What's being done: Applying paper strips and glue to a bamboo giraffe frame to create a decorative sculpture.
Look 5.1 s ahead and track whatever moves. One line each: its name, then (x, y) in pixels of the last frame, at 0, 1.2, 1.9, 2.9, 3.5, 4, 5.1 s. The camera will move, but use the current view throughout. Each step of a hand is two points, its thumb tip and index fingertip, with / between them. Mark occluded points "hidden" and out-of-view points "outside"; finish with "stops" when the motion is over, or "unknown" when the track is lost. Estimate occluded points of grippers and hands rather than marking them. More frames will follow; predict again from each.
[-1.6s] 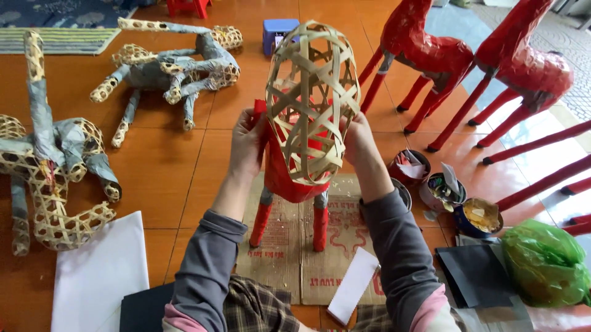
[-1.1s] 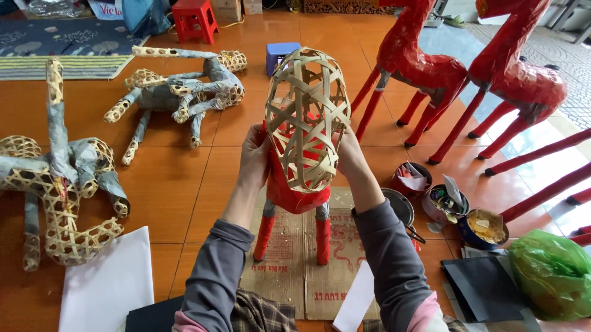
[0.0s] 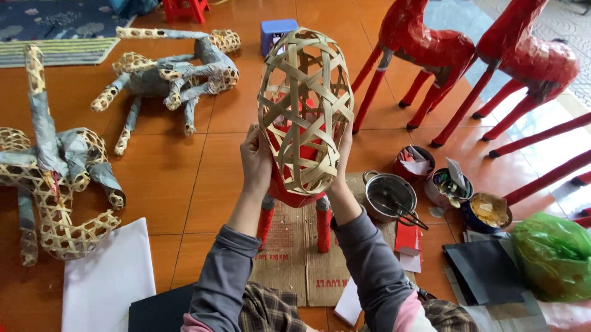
white-backed red paper strip: (349, 302) (349, 302) (349, 302) (352, 276) (344, 262) (343, 263) (339, 266)
thin glue brush: (399, 212) (399, 212) hidden (395, 207) (384, 241) (375, 275) (369, 275)
left hand: (265, 125)/(281, 136) (276, 148)/(272, 128) (232, 177)/(234, 151) (349, 291)/(341, 281) (344, 271)/(343, 265) (342, 284)/(343, 284) (334, 283)/(339, 289)
right hand: (351, 119)/(335, 100) (314, 142)/(307, 141) (370, 164)/(365, 147) (407, 218)/(400, 217) (393, 242)/(388, 240) (400, 273)/(394, 269) (392, 273)/(386, 273)

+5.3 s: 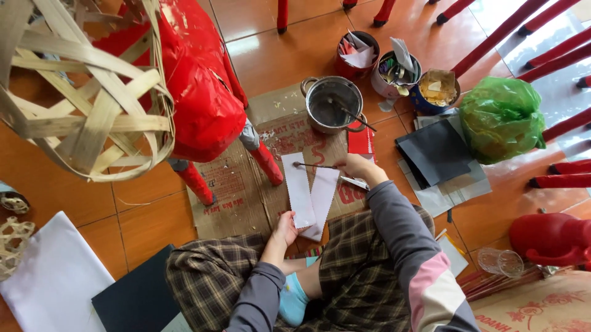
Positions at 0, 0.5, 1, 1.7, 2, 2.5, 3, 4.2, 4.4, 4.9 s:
bamboo giraffe frame partly covered in red paper: (157, 88) (157, 88) (157, 88) (157, 88) (157, 88) (153, 95) (134, 87) (215, 151) stops
white-backed red paper strip: (298, 190) (299, 189) (300, 189) (262, 256) (150, 314) outside outside (235, 256) (240, 253) (246, 252)
thin glue brush: (319, 166) (321, 158) (339, 114) (343, 119) stops
left hand: (295, 209)/(302, 212) (299, 209)/(300, 210) (304, 210)/(299, 195) (257, 265)/(256, 224) (252, 297)/(266, 239) outside/(102, 95) outside (207, 262)/(229, 253) (215, 262)/(232, 253) (218, 260)/(233, 253)
right hand: (337, 168)/(333, 167) (338, 165)/(333, 163) (350, 130)/(346, 122) (291, 166)/(282, 181) (208, 210)/(197, 178) (185, 14)/(136, 30) outside (293, 219)/(288, 227) (295, 219)/(289, 224) (297, 221)/(293, 225)

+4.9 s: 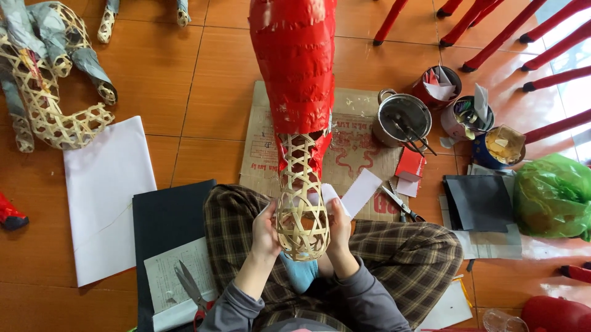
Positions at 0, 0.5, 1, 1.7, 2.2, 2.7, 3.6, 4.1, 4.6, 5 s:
white-backed red paper strip: (305, 197) (301, 197) (301, 198) (301, 199) (303, 197) (304, 199) (300, 192) (294, 187) (293, 185) (298, 182)
left hand: (274, 197)/(286, 197) (271, 191)/(292, 196) (286, 189)/(297, 194) (273, 193)/(277, 187) (306, 193)/(293, 178) (312, 195)/(297, 189) (310, 188)/(301, 175) (301, 183)/(290, 166) (300, 189)/(288, 170) (297, 188)/(288, 163)
right hand: (339, 201)/(333, 204) (337, 196)/(324, 196) (320, 206)/(324, 180) (319, 205)/(322, 180) (319, 207)/(323, 182) (334, 204)/(330, 185) (315, 210)/(322, 177) (325, 206)/(310, 180) (309, 214)/(304, 187) (318, 201)/(307, 186)

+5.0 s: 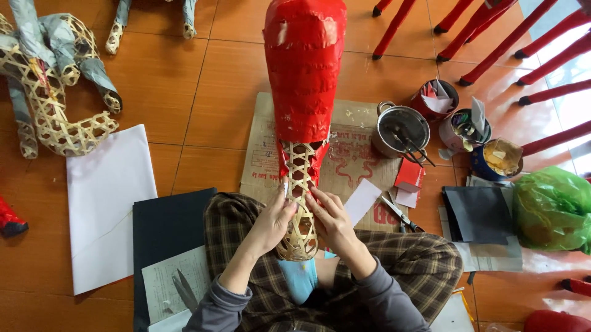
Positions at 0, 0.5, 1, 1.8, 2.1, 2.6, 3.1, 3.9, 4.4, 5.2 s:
bamboo giraffe frame partly covered in red paper: (302, 124) (306, 121) (313, 126) (258, 93) (242, 81) (236, 82) stops
white-backed red paper strip: (296, 192) (302, 191) (306, 196) (264, 166) (251, 151) (243, 152) stops
white-backed red paper strip: (360, 202) (360, 202) (360, 202) (360, 202) (360, 202) (356, 204) (348, 190) (321, 182) (308, 169) (318, 181)
thin glue brush: (407, 149) (407, 149) (407, 149) (407, 149) (407, 149) (407, 149) (407, 149) (398, 140) (384, 148) (327, 159)
left hand: (295, 197)/(287, 172) (299, 201)/(296, 171) (296, 206)/(285, 158) (252, 165)/(256, 147) (235, 148)/(234, 132) (225, 151)/(223, 126) (330, 188)/(324, 192) (311, 198)/(313, 190) (306, 185)/(299, 178) (316, 196)/(311, 198)
right hand: (316, 210)/(305, 195) (320, 211)/(318, 198) (325, 215)/(318, 206) (291, 188)/(280, 177) (307, 204)/(300, 192) (331, 228)/(337, 218) (329, 207)/(330, 205) (406, 155)/(397, 152) (388, 163)/(382, 165) (339, 183)/(335, 172)

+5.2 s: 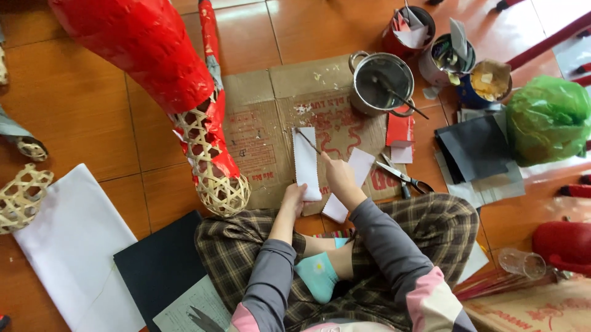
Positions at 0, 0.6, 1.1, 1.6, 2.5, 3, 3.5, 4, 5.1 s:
bamboo giraffe frame partly covered in red paper: (171, 88) (171, 88) (171, 88) (171, 88) (171, 88) (171, 88) (175, 93) (165, 76) (182, 62)
white-backed red paper strip: (307, 163) (308, 163) (306, 168) (307, 167) (311, 170) (312, 206) (328, 181) (311, 180) (210, 185)
thin glue brush: (311, 144) (322, 213) (322, 162) (320, 153) (400, 103) stops
left hand: (309, 181)/(304, 182) (305, 185)/(302, 186) (308, 189)/(306, 188) (308, 186)/(305, 187) (312, 195)/(306, 170) (298, 241)/(304, 207) (235, 233)/(194, 215) (227, 222)/(187, 194) (169, 190)/(198, 171)
right hand: (333, 168)/(324, 156) (348, 237)/(339, 230) (343, 190)/(333, 174) (340, 180)/(328, 165) (408, 121)/(397, 112) (326, 163)/(319, 173) (350, 167)/(324, 172) (323, 168)/(315, 173) (233, 165)/(226, 157)

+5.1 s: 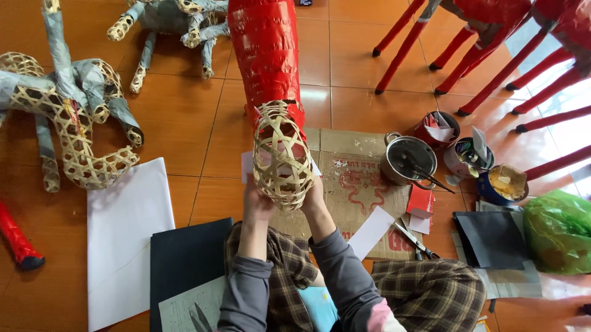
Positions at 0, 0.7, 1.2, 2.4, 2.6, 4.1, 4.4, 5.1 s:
bamboo giraffe frame partly covered in red paper: (273, 101) (272, 98) (272, 96) (273, 104) (274, 103) (271, 114) stops
white-backed red paper strip: (280, 166) (273, 163) (280, 165) (283, 178) (281, 177) (277, 191) (278, 193) (276, 189)
left hand: (248, 166)/(268, 162) (247, 164)/(251, 154) (244, 162)/(246, 161) (276, 203)/(246, 159) (275, 199)/(246, 155) (267, 232)/(248, 187) (244, 210)/(212, 180) (249, 190)/(244, 166)
right hand: (301, 154)/(296, 150) (298, 186)/(298, 189) (306, 178)/(308, 140) (307, 204)/(312, 156) (291, 208)/(311, 156) (293, 198)/(302, 176) (303, 193)/(304, 186) (303, 186)/(300, 181)

